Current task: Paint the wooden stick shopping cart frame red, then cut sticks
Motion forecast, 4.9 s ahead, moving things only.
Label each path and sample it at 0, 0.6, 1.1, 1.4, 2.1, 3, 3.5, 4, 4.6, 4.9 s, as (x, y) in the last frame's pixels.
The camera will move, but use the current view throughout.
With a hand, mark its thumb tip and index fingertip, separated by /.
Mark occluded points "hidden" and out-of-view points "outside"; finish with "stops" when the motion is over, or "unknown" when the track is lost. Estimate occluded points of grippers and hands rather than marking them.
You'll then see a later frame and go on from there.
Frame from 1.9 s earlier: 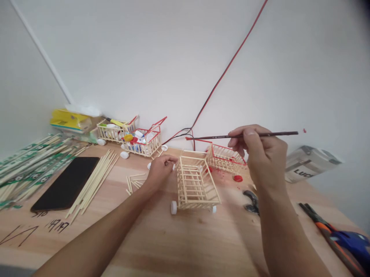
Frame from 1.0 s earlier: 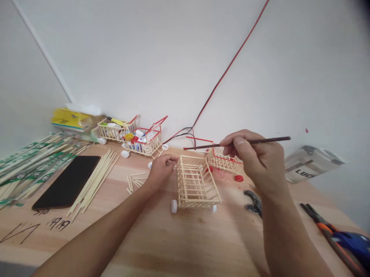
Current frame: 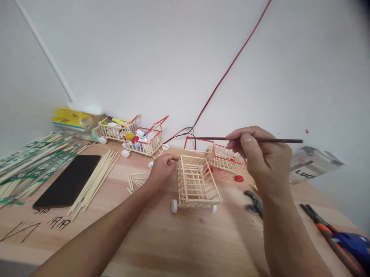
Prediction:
thin dark paintbrush: (245, 139) (252, 139) (285, 132) (278, 134) (272, 131) (279, 132) (284, 131) (275, 131) (276, 131) (282, 130)
right hand: (244, 133)/(228, 143) (249, 134)/(234, 142) (288, 128)/(268, 134) (279, 125)/(262, 136) (274, 122)/(256, 133) (280, 121)/(262, 134) (287, 120)/(265, 132) (276, 122)/(258, 133) (279, 121)/(259, 132) (283, 121)/(263, 133)

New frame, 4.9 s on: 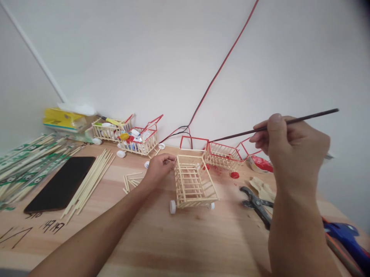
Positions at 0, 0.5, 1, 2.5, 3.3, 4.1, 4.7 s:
thin dark paintbrush: (272, 126) (266, 127) (244, 136) (250, 136) (249, 137) (239, 142) (248, 138)
right hand: (273, 117)/(255, 129) (267, 118)/(252, 130) (241, 129)/(229, 142) (248, 130)/(238, 142) (245, 132)/(237, 146) (233, 140)/(228, 154) (243, 135)/(236, 148)

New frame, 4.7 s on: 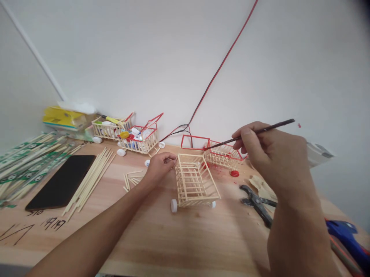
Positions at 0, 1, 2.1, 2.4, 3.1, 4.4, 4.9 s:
thin dark paintbrush: (249, 135) (235, 135) (234, 132) (233, 133) (250, 132) (246, 134) (251, 132)
right hand: (244, 132)/(236, 146) (233, 129)/(220, 142) (237, 122)/(226, 133) (237, 123)/(224, 134) (250, 124)/(239, 137) (243, 126)/(236, 138) (250, 123)/(241, 135)

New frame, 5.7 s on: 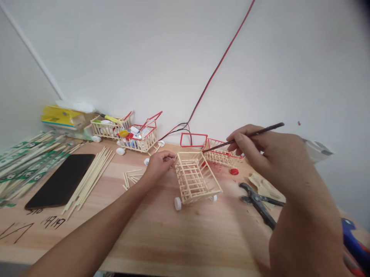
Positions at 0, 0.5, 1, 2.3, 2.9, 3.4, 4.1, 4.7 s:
thin dark paintbrush: (243, 138) (242, 137) (237, 138) (241, 140) (224, 144) (225, 143) (224, 144) (228, 144)
right hand: (238, 136)/(234, 152) (237, 136)/(234, 153) (230, 137)/(228, 152) (235, 140)/(229, 151) (219, 145)/(211, 151) (217, 143)/(210, 151) (220, 146)/(210, 149) (220, 147)/(210, 150)

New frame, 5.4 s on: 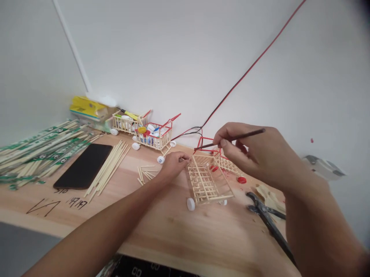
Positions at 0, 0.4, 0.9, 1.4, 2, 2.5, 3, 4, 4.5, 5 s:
thin dark paintbrush: (230, 139) (236, 145) (236, 155) (245, 152) (315, 163) (360, 170) (338, 172) (309, 174) (317, 184) (305, 182)
right hand: (224, 143)/(217, 148) (230, 148)/(221, 152) (232, 159)/(223, 160) (239, 151)/(232, 155) unknown

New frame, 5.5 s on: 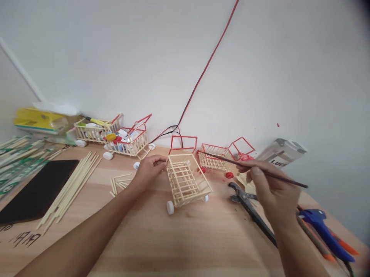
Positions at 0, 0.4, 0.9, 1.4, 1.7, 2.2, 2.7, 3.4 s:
thin dark paintbrush: (252, 168) (235, 167) (239, 169) (233, 169) (230, 172) (238, 174) (233, 173) (241, 168)
right hand: (251, 170)/(243, 164) (233, 169)/(226, 164) (235, 170)/(228, 165) (229, 171)/(222, 164) (226, 174)/(221, 168) (234, 173)/(229, 169) (230, 174)/(226, 169) (240, 167)/(233, 163)

